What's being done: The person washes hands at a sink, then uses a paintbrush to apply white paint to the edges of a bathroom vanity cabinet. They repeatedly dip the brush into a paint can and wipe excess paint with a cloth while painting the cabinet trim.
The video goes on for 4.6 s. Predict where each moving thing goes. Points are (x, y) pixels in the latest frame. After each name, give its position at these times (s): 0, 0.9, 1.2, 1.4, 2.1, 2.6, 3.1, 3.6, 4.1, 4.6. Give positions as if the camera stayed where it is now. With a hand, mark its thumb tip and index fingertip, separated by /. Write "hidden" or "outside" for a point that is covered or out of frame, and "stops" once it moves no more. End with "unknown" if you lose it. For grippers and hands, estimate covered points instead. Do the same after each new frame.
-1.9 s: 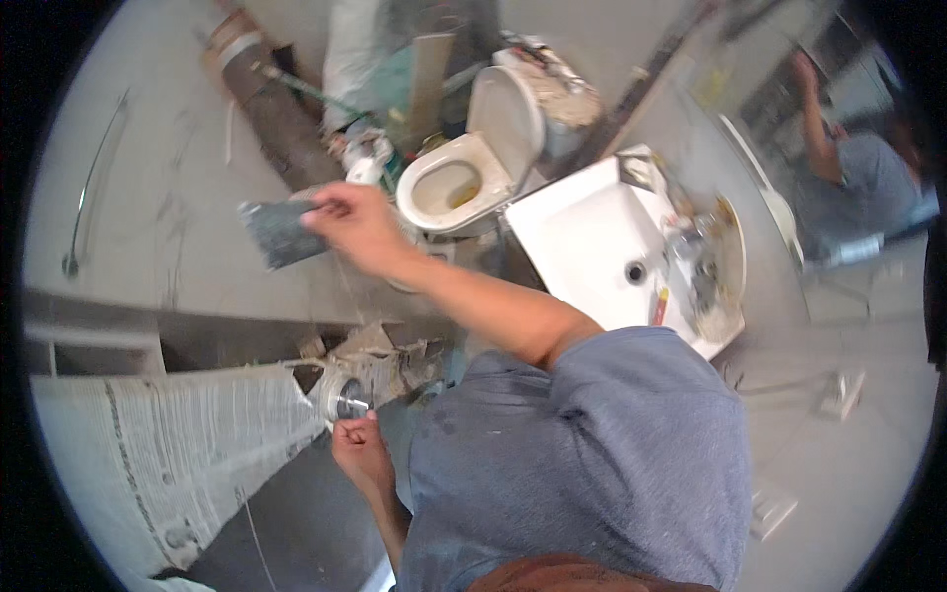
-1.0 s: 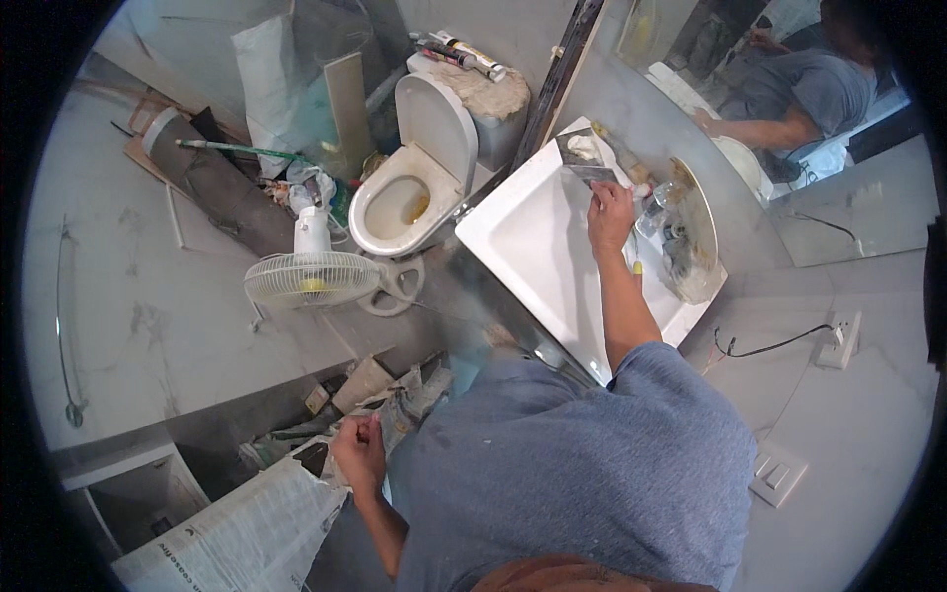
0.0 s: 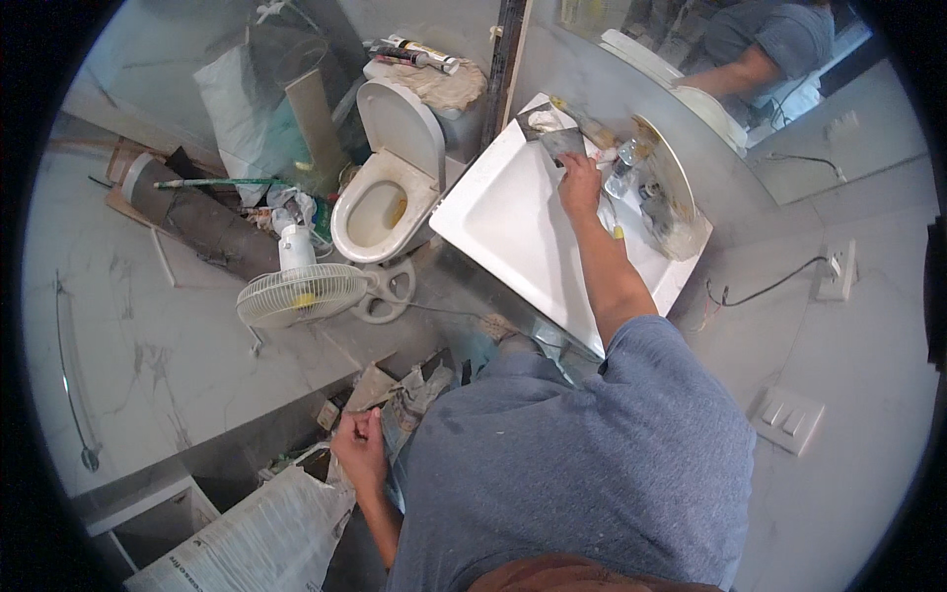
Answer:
left hand: (373, 413)/(370, 423) (610, 161)/(606, 153) (611, 142)/(614, 146) (610, 142)/(615, 147) (593, 245)/(590, 235) (589, 200)/(600, 207) (597, 230)/(604, 242) (580, 218)/(588, 216) (663, 374)/(674, 378) (645, 372)/(660, 383)
right hand: (570, 173)/(561, 158) (600, 172)/(596, 162) (598, 177)/(591, 168) (598, 183)/(588, 171) (620, 203)/(614, 190) (562, 210)/(596, 201) (585, 243)/(600, 230) (569, 271)/(565, 263) (533, 249)/(533, 245) (523, 249)/(522, 245)

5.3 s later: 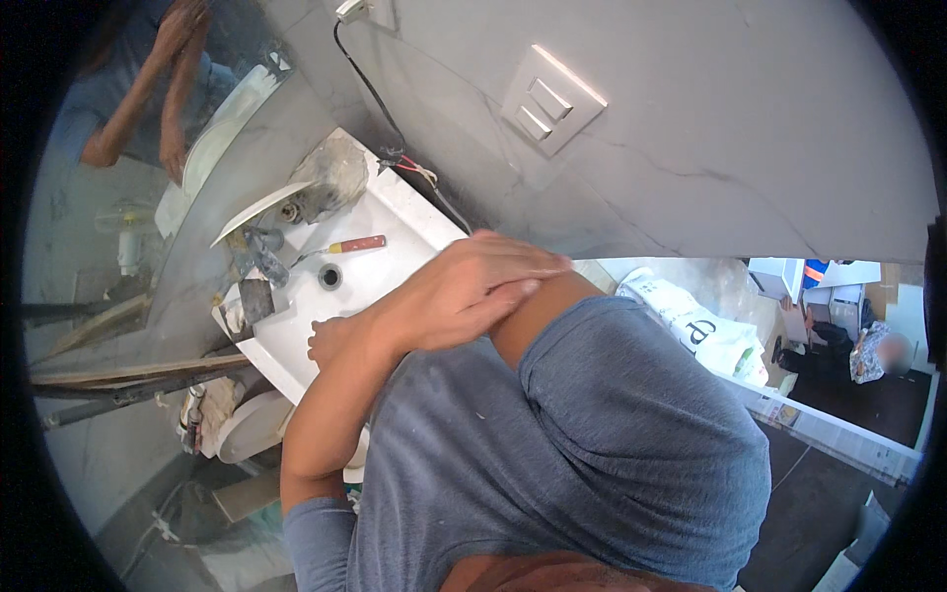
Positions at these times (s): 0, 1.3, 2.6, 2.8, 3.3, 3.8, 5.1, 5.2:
newspaper-covered dark door: hidden hidden (651, 587) (651, 587) (695, 550) (693, 529) (689, 572) (693, 567)
left hand: (537, 286)/(566, 267) (356, 345)/(357, 312) (495, 528)/(474, 542) (496, 530)/(474, 548) (463, 524)/(470, 536) (475, 520)/(491, 518) (473, 521)/(483, 510) (472, 517)/(486, 505)
right hand: (357, 350)/(356, 351) (345, 260)/(335, 261) (353, 425)/(350, 434) (367, 483)/(368, 489) (385, 490)/(387, 492) (398, 503)/(401, 503) (491, 536)/(502, 534) (493, 534)/(503, 531)

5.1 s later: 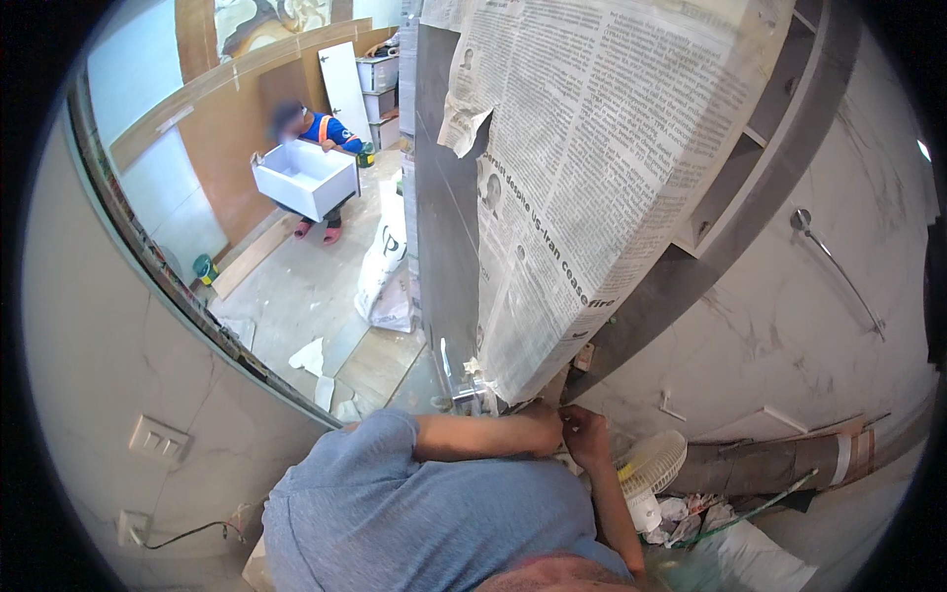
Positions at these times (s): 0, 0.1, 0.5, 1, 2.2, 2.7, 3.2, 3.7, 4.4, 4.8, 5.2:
newspaper-covered dark door: (547, 192) (540, 190) (470, 175) (292, 189) (365, 58) stops
left hand: (546, 447)/(539, 438) (540, 450)/(531, 437) (521, 426)/(518, 387) (416, 400)/(398, 341) (545, 286)/(569, 291) (511, 212)/(538, 212) (487, 248)/(497, 248) (643, 156)/(633, 161) (575, 149)/(574, 155) (564, 151)/(562, 157) (557, 146)/(557, 151)
right hand: (562, 423)/(559, 412) (559, 423)/(554, 413) (544, 420)/(540, 411) (542, 422)/(537, 411) (516, 486)/(519, 488) (515, 396)/(516, 397) (533, 352)/(552, 337) (599, 264)/(593, 261) (647, 161)/(648, 170) (650, 168)/(651, 176) (634, 161)/(632, 168)

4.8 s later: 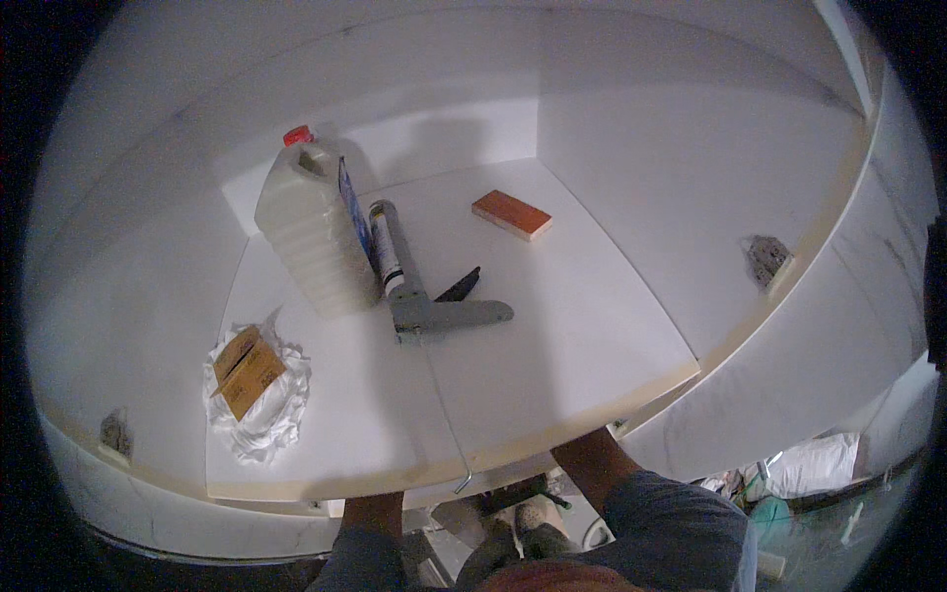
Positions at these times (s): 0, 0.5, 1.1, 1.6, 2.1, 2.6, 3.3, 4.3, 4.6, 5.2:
yellow and green paint can: hidden hidden (457, 462) (449, 478) (449, 478) (453, 477) (465, 479) stops
thin red paintbrush: hidden hidden (517, 464) (579, 584) (559, 552) (398, 547) (447, 495) (497, 496) (510, 501) (571, 491)
left hand: (403, 416)/(407, 415) (394, 421)/(396, 417) (404, 457)/(407, 437) (375, 485)/(368, 472) (389, 499)/(372, 483) (419, 459)/(428, 447) (398, 512)/(378, 489) (405, 507)/(398, 506) (537, 536)/(532, 530) (572, 418)/(588, 411)
right hand: (515, 381)/(519, 376) (492, 392)/(491, 386) (500, 442)/(497, 417) (617, 505)/(584, 497) (620, 495)/(610, 484) (530, 482)/(518, 471) (483, 462)/(488, 450) (566, 465)/(572, 459) (579, 458)/(577, 459) (572, 454)/(557, 448)

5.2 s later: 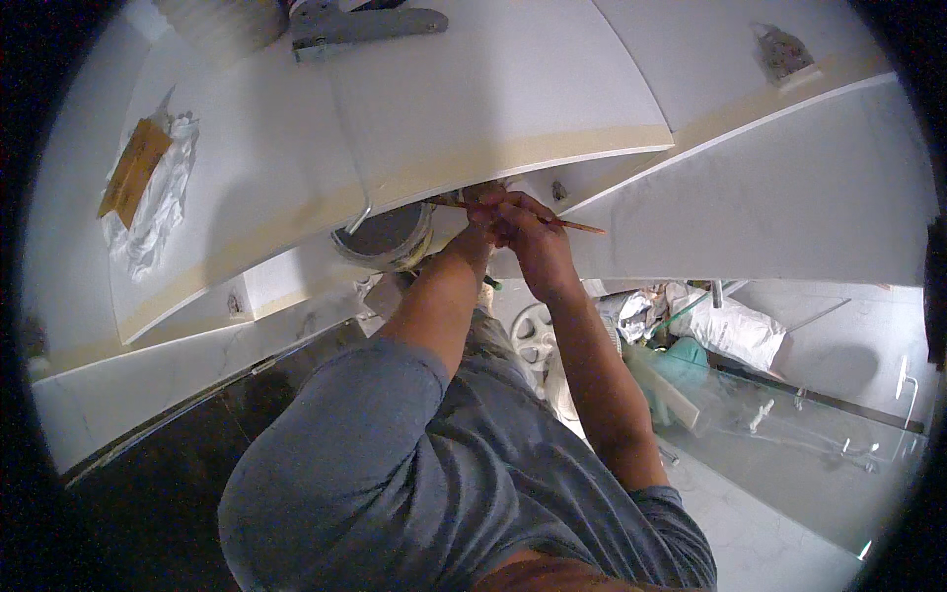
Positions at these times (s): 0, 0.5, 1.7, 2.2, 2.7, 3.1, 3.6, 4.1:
thin red paintbrush: (518, 215) (514, 216) (849, 292) (889, 275) (897, 265) (896, 274) (891, 270) (890, 264)
crumpled beige rag: (485, 192) hidden (453, 295) stops
left hand: (509, 180)/(528, 176) (535, 203)/(543, 192) (440, 266)/(459, 270) (433, 263)/(451, 267) (432, 267)/(449, 269) (430, 268)/(449, 272) stops
right hand: (508, 211)/(492, 203) (512, 215)/(506, 217) (852, 331)/(862, 305) (890, 297)/(899, 256) (897, 286)/(901, 246) (897, 290)/(901, 251) (894, 283)/(896, 244) (892, 279)/(894, 242)

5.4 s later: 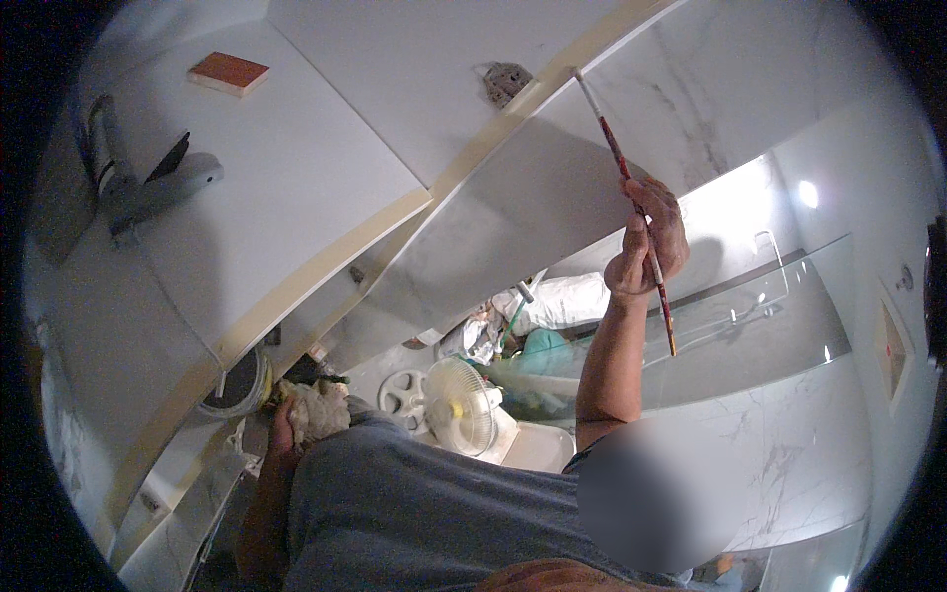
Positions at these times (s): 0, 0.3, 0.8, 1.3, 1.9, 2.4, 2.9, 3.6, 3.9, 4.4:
thin red paintbrush: (636, 204) (632, 218) (630, 212) (622, 228) (617, 229) (615, 221) (614, 229) (610, 248) (625, 270) (573, 318)
crumpled beige rag: (317, 410) (317, 410) (317, 411) (317, 413) (318, 414) (319, 414) (318, 413) (312, 411) (327, 390) (382, 349)
left hand: (289, 395)/(303, 392) (289, 395)/(303, 390) (288, 397)/(304, 393) (289, 397)/(305, 393) (288, 398)/(304, 393) (289, 399)/(304, 395) (289, 400)/(305, 397) (282, 397)/(296, 392) (315, 394)/(318, 384) (363, 331)/(370, 322)
right hand: (642, 212)/(637, 187) (637, 226)/(629, 199) (635, 218)/(627, 191) (626, 231)/(618, 206) (619, 233)/(609, 210) (619, 228)/(611, 203) (616, 234)/(607, 208) (619, 252)/(606, 230) (642, 298)/(624, 270) (582, 339)/(571, 322)

